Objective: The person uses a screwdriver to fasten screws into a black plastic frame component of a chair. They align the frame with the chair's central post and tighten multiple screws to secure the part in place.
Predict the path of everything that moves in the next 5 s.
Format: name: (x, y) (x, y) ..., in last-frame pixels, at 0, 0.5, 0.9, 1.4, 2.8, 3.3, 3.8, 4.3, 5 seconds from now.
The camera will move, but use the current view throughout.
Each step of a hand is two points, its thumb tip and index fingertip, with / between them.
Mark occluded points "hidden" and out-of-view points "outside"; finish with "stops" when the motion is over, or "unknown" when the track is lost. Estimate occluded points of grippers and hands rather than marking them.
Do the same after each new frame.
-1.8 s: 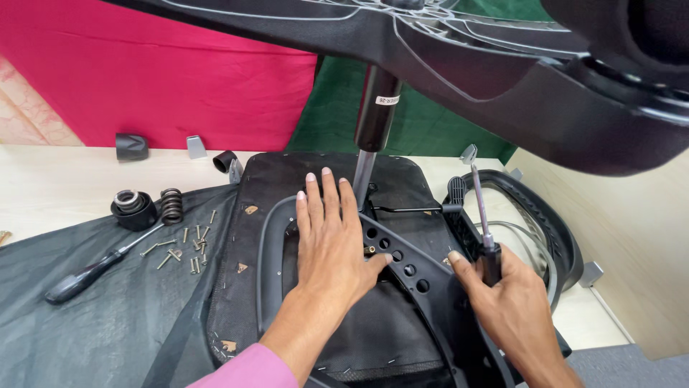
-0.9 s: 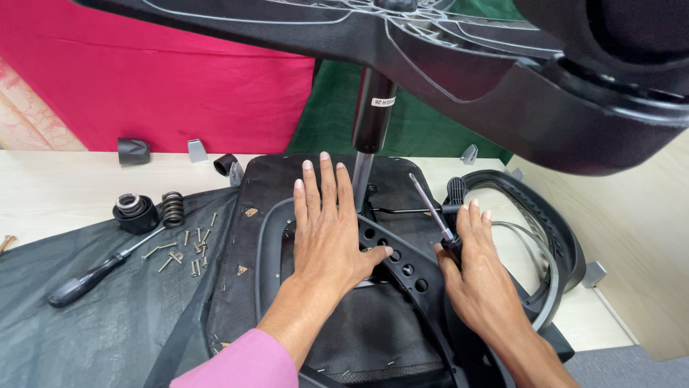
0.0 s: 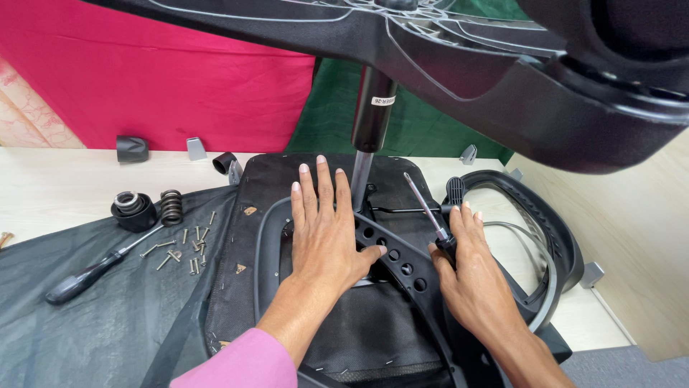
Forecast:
black-handled screwdriver: (444, 236) (441, 238) (440, 239) (444, 234) (291, 193) (290, 188) (292, 190) (279, 193) (248, 212)
black plastic chair frame with holes: (413, 276) (412, 276) (413, 276) (413, 276) (343, 228) (341, 229) (339, 225) (345, 229) (388, 281)
left hand: (383, 251)/(338, 169) (382, 251)/(339, 169) (379, 252)/(340, 172) (367, 244)/(330, 180) (275, 236)/(278, 218) stops
right hand: (433, 248)/(457, 209) (431, 251)/(456, 211) (429, 252)/(454, 213) (428, 239)/(440, 216) (297, 189)/(320, 149) (296, 186)/(318, 150) (298, 186)/(324, 152) (290, 179)/(300, 146) (259, 213)/(258, 187)

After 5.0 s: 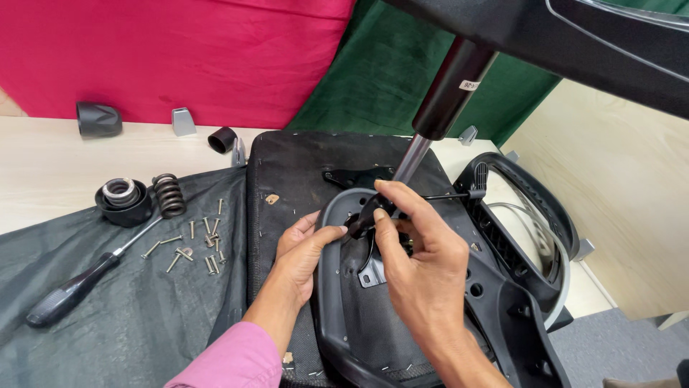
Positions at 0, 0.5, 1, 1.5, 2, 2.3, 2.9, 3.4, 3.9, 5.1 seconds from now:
black-handled screwdriver: (368, 213) (427, 216) (434, 213) (429, 214) (430, 212) (428, 211) (417, 201) (418, 201) (410, 195) (403, 212)
black plastic chair frame with holes: (474, 278) (496, 297) (499, 300) (497, 299) (499, 298) (497, 298) (509, 301) (506, 300) (497, 295) (463, 273)
right hand: (381, 215)/(382, 184) (416, 216)/(446, 196) (423, 211)/(459, 192) (417, 212)/(455, 191) (418, 210)/(457, 189) (416, 206)/(454, 186) (421, 204)/(466, 156) (426, 206)/(468, 166) (413, 196)/(452, 154) (378, 202)/(384, 208)

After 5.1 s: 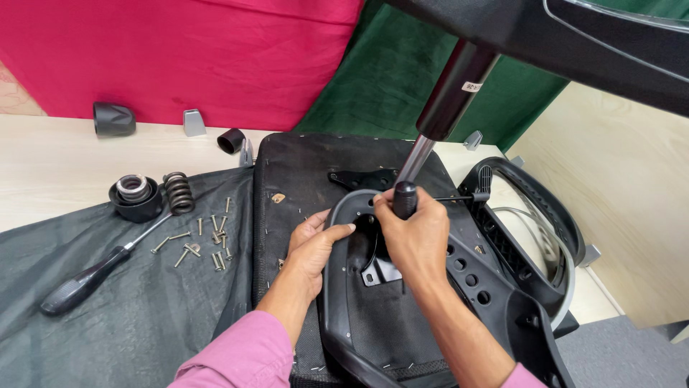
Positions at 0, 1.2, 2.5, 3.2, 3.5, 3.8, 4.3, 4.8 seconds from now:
black-handled screwdriver: (404, 208) (370, 214) (389, 252) (410, 227) (414, 223) (401, 225) (384, 233) (390, 241)
black plastic chair frame with holes: (463, 269) (454, 257) (447, 257) (372, 199) (381, 201) (373, 201) (367, 204) (476, 331)
left hand: (352, 228)/(346, 211) (351, 225)/(347, 211) (339, 223)/(333, 221) (351, 235)/(356, 228) (351, 233)/(335, 234) (345, 227)/(341, 232) (341, 236)/(344, 236) (343, 246)/(346, 237)
right hand: (379, 199)/(385, 204) (358, 218)/(368, 215) (353, 216)/(362, 223) (412, 179)/(415, 175) (407, 190)/(425, 170) (407, 205)/(439, 189) (383, 216)/(413, 196) (372, 228)/(420, 232)

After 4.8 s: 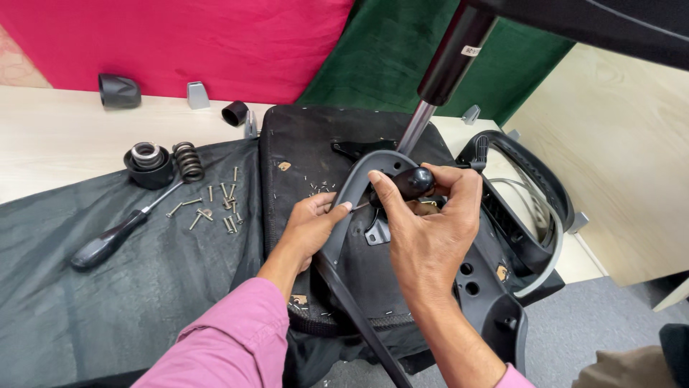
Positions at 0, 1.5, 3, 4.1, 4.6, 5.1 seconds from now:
black plastic chair frame with holes: (470, 278) (377, 165) (379, 164) (488, 293) (493, 292) (487, 286)
left hand: (348, 206)/(350, 199) (344, 224)/(342, 199) (345, 224)/(344, 201) (351, 222)/(347, 201) stops
right hand: (378, 177)/(421, 180) (403, 180)/(425, 148) (403, 188)/(418, 152) (422, 173)/(440, 147) (422, 185)/(443, 158) (396, 177)/(403, 146)

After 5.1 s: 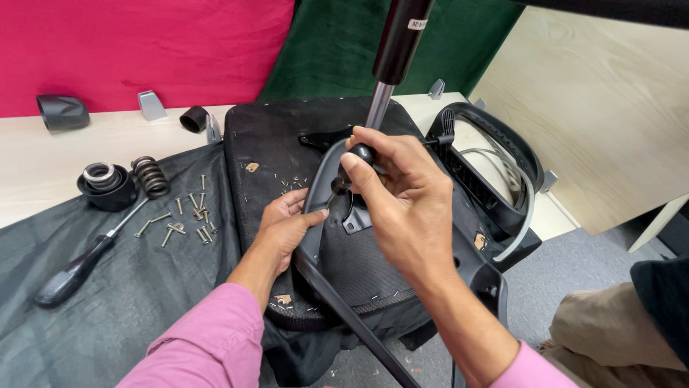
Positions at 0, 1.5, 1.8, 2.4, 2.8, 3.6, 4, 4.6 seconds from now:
black-handled screwdriver: (347, 176) (344, 188) (347, 179) (334, 183) (341, 181) (342, 180) (347, 180) (351, 176)
black plastic chair frame with holes: (465, 257) (479, 275) (463, 264) (466, 267) (462, 259) (464, 263) (467, 262) (470, 267)
right hand: (346, 158)/(351, 125) (355, 185)/(358, 146) (349, 163)/(367, 127) (332, 171)/(340, 126) (345, 164)/(362, 128) (343, 172)/(365, 134) (355, 172)/(376, 138) (367, 164)/(381, 130)

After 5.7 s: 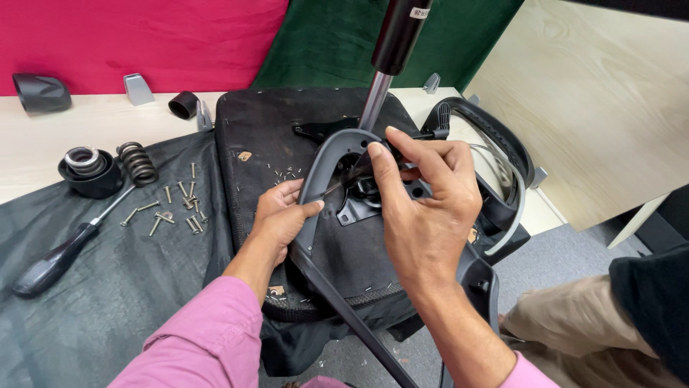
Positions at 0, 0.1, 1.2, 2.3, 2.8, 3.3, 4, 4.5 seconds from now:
right hand: (375, 150)/(391, 127) (383, 157)/(394, 131) (376, 151)/(393, 125) (376, 153)/(393, 127) (377, 154)/(398, 116) (392, 163)/(405, 130) (379, 161)/(398, 124) (383, 148)/(406, 123)

